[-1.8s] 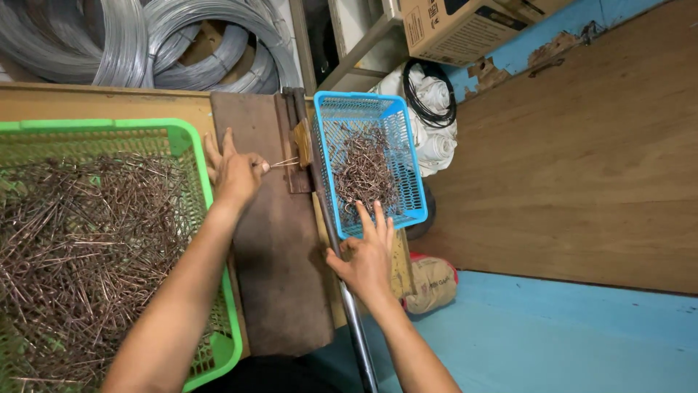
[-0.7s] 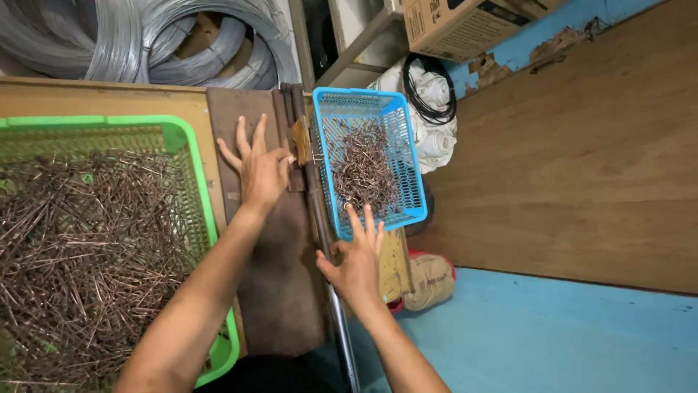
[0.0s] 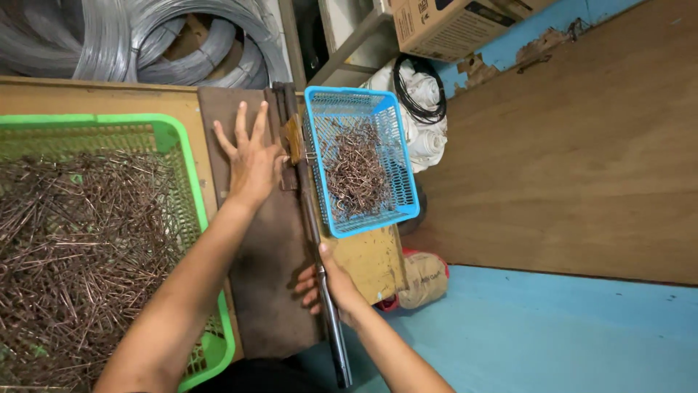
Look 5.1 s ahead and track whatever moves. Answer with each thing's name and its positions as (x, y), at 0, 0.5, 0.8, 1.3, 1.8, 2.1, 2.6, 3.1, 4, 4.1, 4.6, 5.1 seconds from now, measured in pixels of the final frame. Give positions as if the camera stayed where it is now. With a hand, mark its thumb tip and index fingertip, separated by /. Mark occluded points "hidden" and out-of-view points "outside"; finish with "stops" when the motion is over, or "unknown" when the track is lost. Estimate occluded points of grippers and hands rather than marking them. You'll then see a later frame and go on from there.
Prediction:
long metal bender lever: (316, 247) (316, 243) (314, 243) (314, 242) (313, 237) (312, 236) (313, 237) (311, 238) (321, 250) (324, 246) (329, 244) (330, 240)
copper wire pin: (299, 157) (300, 156) hidden hidden hidden hidden hidden hidden (294, 163) (294, 165) (294, 167) (294, 182)
left hand: (283, 162)/(280, 157) (284, 160)/(286, 164) (286, 151)/(283, 142) (288, 156)/(284, 162) (287, 157)/(281, 154) (287, 159)/(283, 156) (286, 153)/(287, 155) (287, 156)/(284, 159) (284, 164)/(283, 161) (284, 167)/(284, 163) (285, 168)/(285, 165) (282, 187)/(280, 184)
right hand: (325, 245)/(299, 278) (322, 248)/(317, 289) (319, 251)/(314, 290) (318, 254)/(314, 292) (316, 249)/(314, 291) (316, 248)/(314, 290) (309, 249)/(303, 294) (311, 251)/(305, 294) (317, 256)/(332, 260) (321, 254)/(336, 257) stops

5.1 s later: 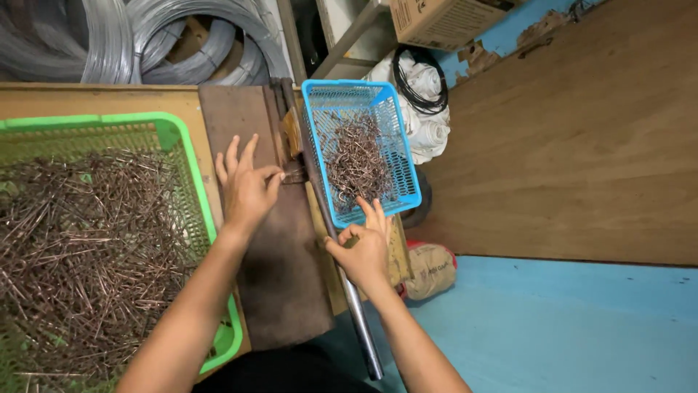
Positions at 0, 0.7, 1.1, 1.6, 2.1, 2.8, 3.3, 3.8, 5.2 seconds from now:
long metal bender lever: (332, 229) (313, 228) stops
copper wire pin: (294, 174) (284, 173) (337, 202) (365, 200) hidden hidden hidden hidden hidden
copper wire pin: hidden hidden hidden hidden hidden hidden hidden (136, 227) (284, 173)
left hand: (282, 178)/(281, 176) (275, 181)/(274, 178) (330, 202)/(329, 199) (359, 195)/(357, 189) (353, 197)/(353, 192) (153, 241)/(152, 236) (109, 251)/(97, 245) (128, 217)/(127, 211) (265, 180)/(270, 174)
right hand: (327, 242)/(340, 246) (315, 234)/(325, 237) (348, 204)/(350, 199) (370, 197)/(373, 200) (375, 196)/(378, 205) (177, 233)/(179, 229) (121, 218)/(126, 213) (141, 238)/(142, 231) (300, 168)/(295, 174)

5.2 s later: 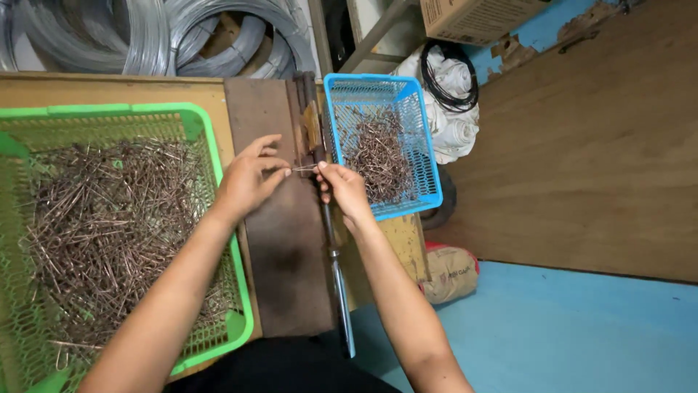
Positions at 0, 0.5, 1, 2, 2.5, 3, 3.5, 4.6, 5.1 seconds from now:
copper wire pin: (304, 168) (295, 156) (290, 150) (316, 147) (314, 148) (318, 144) hidden hidden hidden
left hand: (285, 174)/(290, 168) (276, 162)/(275, 158) (273, 156)/(270, 152) (301, 150)/(300, 147) (298, 148)/(302, 147) (303, 145)/(306, 143) (308, 145)/(308, 144) (306, 151)/(307, 149) (304, 146)/(305, 149)
right hand: (320, 164)/(315, 170) (321, 241)/(336, 237) (332, 247)/(345, 252) (332, 246)/(343, 248) (333, 247)/(333, 250) (343, 242)/(336, 281) (337, 244)/(333, 284) (337, 245)/(334, 284) (328, 245)/(339, 250)

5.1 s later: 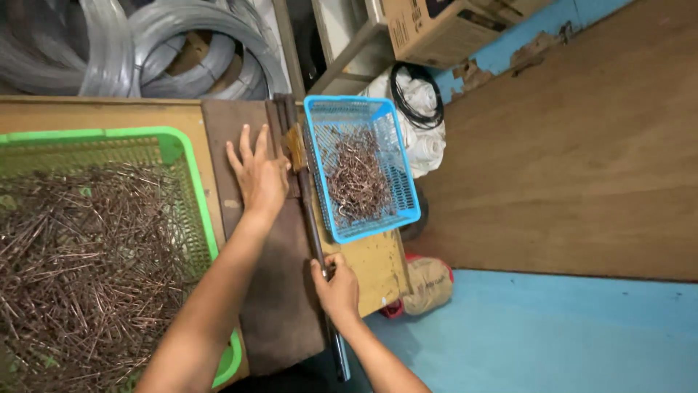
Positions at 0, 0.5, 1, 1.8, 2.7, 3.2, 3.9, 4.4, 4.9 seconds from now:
long metal bender lever: (317, 245) (326, 249) (335, 248) (317, 246) (312, 239) stops
copper wire pin: hidden (294, 171) (296, 171) (294, 207) (354, 217) (364, 194) hidden hidden hidden
left hand: (288, 165)/(288, 168) (286, 173)/(287, 169) (289, 170)/(290, 168) (281, 214)/(281, 209) (346, 220)/(349, 215) (357, 193)/(356, 191) (360, 189)/(363, 186) (276, 230)/(279, 225) (111, 274)/(102, 261)
right hand: (314, 262)/(325, 267) (322, 259)/(336, 265) (331, 256)/(346, 263) (315, 265)/(327, 268) (363, 216)/(359, 211) (372, 196)/(374, 200) (381, 192)/(380, 195) (332, 185)/(329, 186) (126, 236)/(126, 226)

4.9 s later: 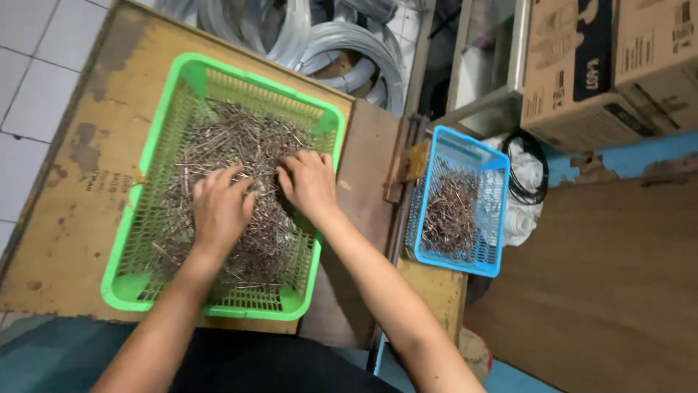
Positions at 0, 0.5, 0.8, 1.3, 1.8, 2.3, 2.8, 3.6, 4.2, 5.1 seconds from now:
long metal bender lever: (397, 242) (397, 242) (397, 242) (397, 242) (397, 242) (397, 242) (396, 251) (430, 252) (416, 255) (407, 252)
copper wire pin: hidden hidden hidden (296, 171) (352, 185) (395, 178) (391, 169) (393, 174) (409, 179) (414, 179)
left hand: (253, 195)/(252, 183) (260, 194)/(254, 184) (258, 193)/(255, 186) (291, 179)/(293, 157) (340, 184)/(351, 181) (378, 175)/(381, 172) (375, 170)/(376, 166) (378, 173)/(380, 171) (398, 178)/(400, 176) (403, 173)/(401, 180)
right hand: (279, 171)/(282, 165) (278, 190)/(274, 172) (280, 180)/(276, 172) (308, 166)/(310, 156) (362, 180)/(362, 178) (408, 239)/(417, 238) (388, 265)/(397, 274) (427, 265)/(435, 269) (414, 267)/(420, 273) (413, 269)/(380, 290)

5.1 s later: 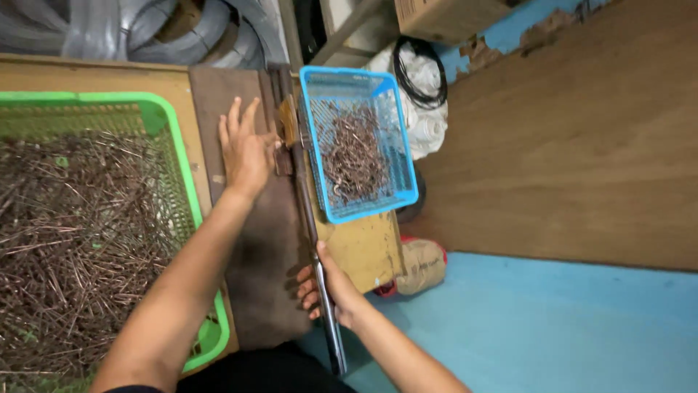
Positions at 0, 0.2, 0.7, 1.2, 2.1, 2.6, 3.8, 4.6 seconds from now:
long metal bender lever: (312, 227) (311, 224) (311, 223) (308, 225) (310, 220) (309, 222) (334, 222) (305, 226)
copper wire pin: (291, 143) (292, 142) (293, 140) hidden hidden hidden (286, 161) (286, 168)
left hand: (275, 141)/(277, 149) (281, 144)/(281, 138) (279, 143)/(281, 140) (280, 135)/(270, 96) (281, 138)/(282, 134) (281, 142)/(281, 136) (278, 161)/(277, 160) (274, 178)/(272, 175)
right hand: (323, 243)/(299, 278) (324, 240)/(314, 284) (319, 244)/(310, 283) (318, 244)/(312, 284) (316, 244)/(309, 284) (314, 246)/(307, 285) (334, 236)/(350, 242) (306, 244)/(318, 248)

